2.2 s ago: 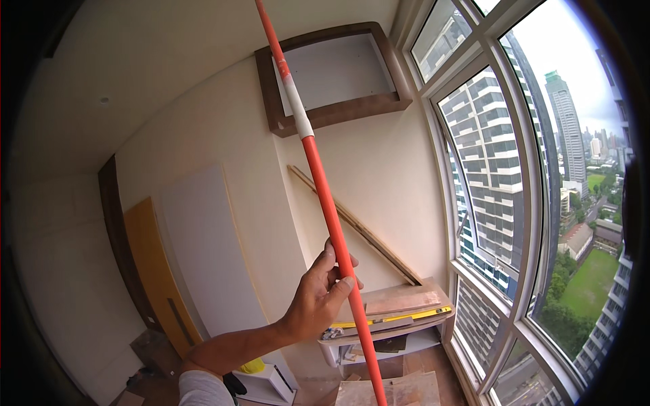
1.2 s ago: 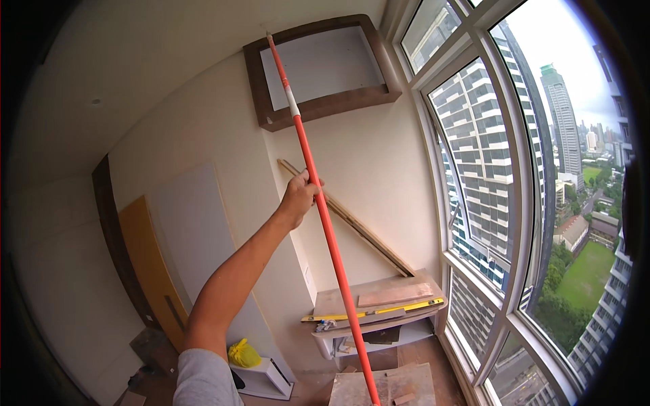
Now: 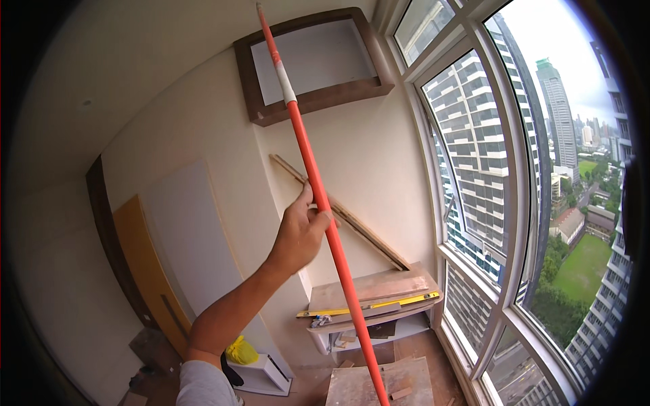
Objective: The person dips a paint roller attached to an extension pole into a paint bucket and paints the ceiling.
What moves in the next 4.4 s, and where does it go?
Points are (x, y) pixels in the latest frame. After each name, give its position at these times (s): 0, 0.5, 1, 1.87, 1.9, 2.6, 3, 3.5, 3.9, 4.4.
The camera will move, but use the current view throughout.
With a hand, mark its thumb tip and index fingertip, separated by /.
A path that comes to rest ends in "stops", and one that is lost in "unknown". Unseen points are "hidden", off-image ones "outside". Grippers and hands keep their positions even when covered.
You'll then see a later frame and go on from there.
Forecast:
paint roller on orange extension pole: (320, 195) (314, 198) (320, 210) (301, 200) (301, 200) (281, 191) (283, 187) (299, 185) (307, 199) (304, 202)
left hand: (327, 211)/(326, 183) (328, 239)/(321, 207) (313, 193)/(317, 179) (308, 226)/(311, 204) (308, 231)/(310, 207) (310, 301)/(297, 244) (315, 303)/(305, 253) (312, 240)/(314, 214) (303, 189)/(308, 180) (296, 169)/(300, 164)
right hand: outside outside outside (373, 405)/(372, 405) (373, 405)/(372, 405) (366, 393)/(367, 393) (366, 391)/(368, 390) (364, 391)/(367, 389) (364, 395)/(367, 393) (361, 390)/(363, 390)

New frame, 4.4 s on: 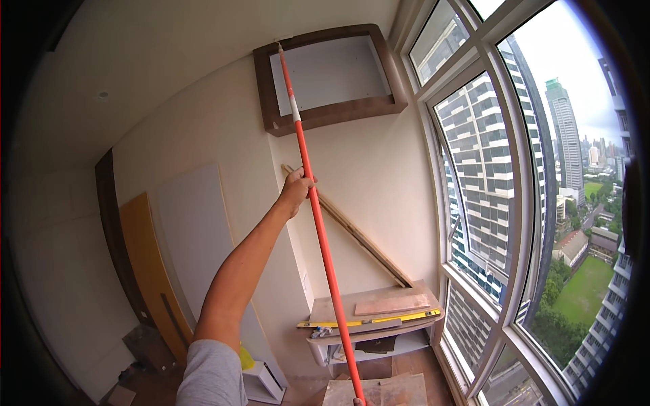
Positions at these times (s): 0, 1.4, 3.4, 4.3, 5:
paint roller on orange extension pole: (317, 213) (244, 251) outside outside outside
left hand: (311, 181)/(315, 175) (291, 314)/(295, 303) outside outside outside
right hand: (359, 401)/(360, 401) (393, 402)/(395, 405) unknown

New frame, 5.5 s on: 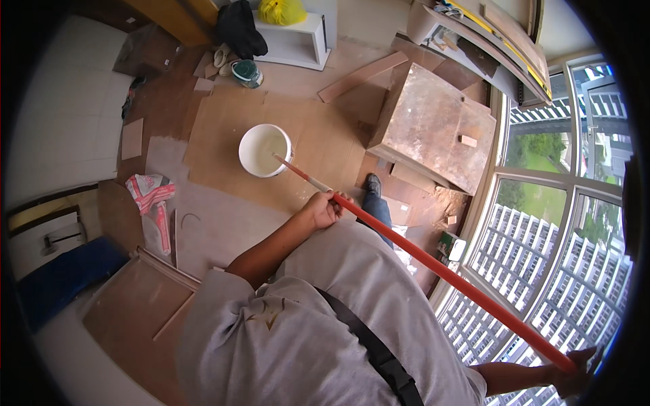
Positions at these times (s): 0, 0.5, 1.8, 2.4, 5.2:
paint roller on orange extension pole: (398, 241) (349, 295) (346, 353) (340, 364) hidden
left hand: (329, 187)/(337, 190) (310, 214)/(315, 219) (297, 229)/(302, 232) (293, 239)/(294, 241) (318, 282)/(317, 286)

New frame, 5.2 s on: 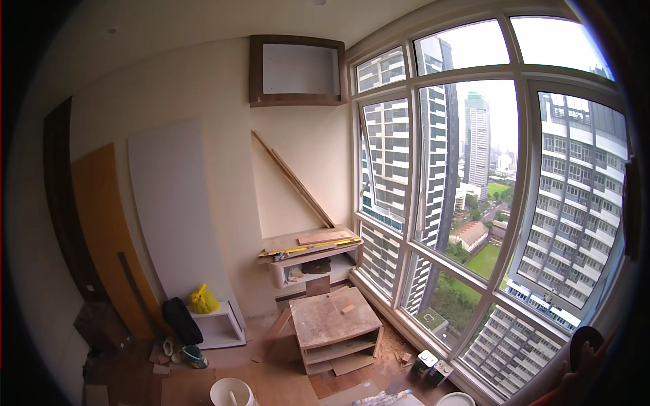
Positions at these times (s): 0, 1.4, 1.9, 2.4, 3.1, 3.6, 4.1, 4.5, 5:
paint roller on orange extension pole: hidden outside outside (298, 286) (341, 206) (337, 191) (321, 193) (309, 179) (306, 175)
left hand: outside outside outside (332, 316)/(327, 319) (331, 135)/(333, 145) (336, 154)/(337, 159) (321, 176)/(323, 177) (302, 145)/(305, 144) (298, 139)/(300, 138)

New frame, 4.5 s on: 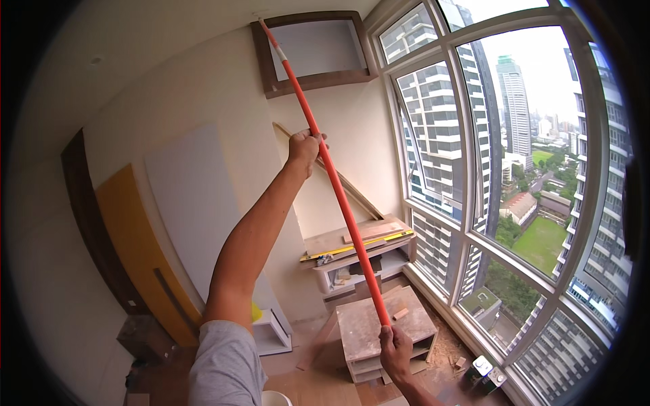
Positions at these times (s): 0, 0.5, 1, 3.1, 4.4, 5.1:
paint roller on orange extension pole: (334, 179) (329, 173) (356, 189) (367, 172) (405, 200) (347, 167)
left hand: (320, 132)/(324, 131) (314, 125)/(318, 124) (375, 214)/(371, 197) (351, 123)/(352, 124) (445, 302)/(445, 239) (343, 132)/(342, 137)
right hand: (385, 325)/(382, 334) (379, 312)/(377, 321) (413, 394)/(408, 400) (409, 309)/(405, 319) (448, 404)/outside (396, 302)/(394, 311)

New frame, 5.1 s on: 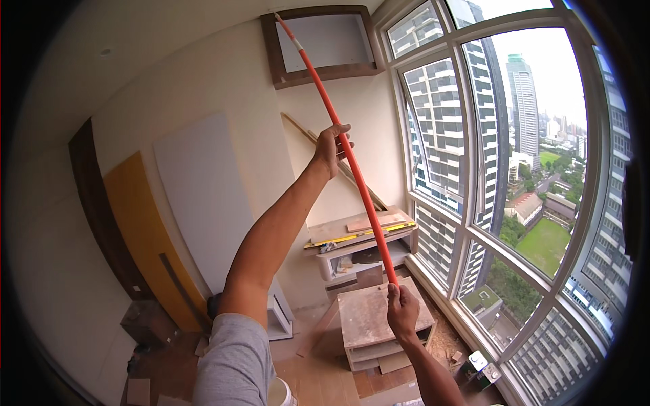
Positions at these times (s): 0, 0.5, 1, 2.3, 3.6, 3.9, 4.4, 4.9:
paint roller on orange extension pole: (349, 155) (353, 169) (376, 178) (320, 170) (356, 176) (357, 183) (337, 190) (317, 182)
left hand: (346, 123)/(346, 127) (348, 157)/(358, 160) (385, 345)/(417, 280) (314, 129)/(319, 137) (370, 359)/(388, 271) (370, 399)/(394, 304) (351, 336)/(374, 270) (311, 161)/(318, 161)
right hand: (392, 284)/(391, 294) (399, 327)/(398, 334) outside (358, 299)/(359, 307) outside outside outside (360, 328)/(362, 334)

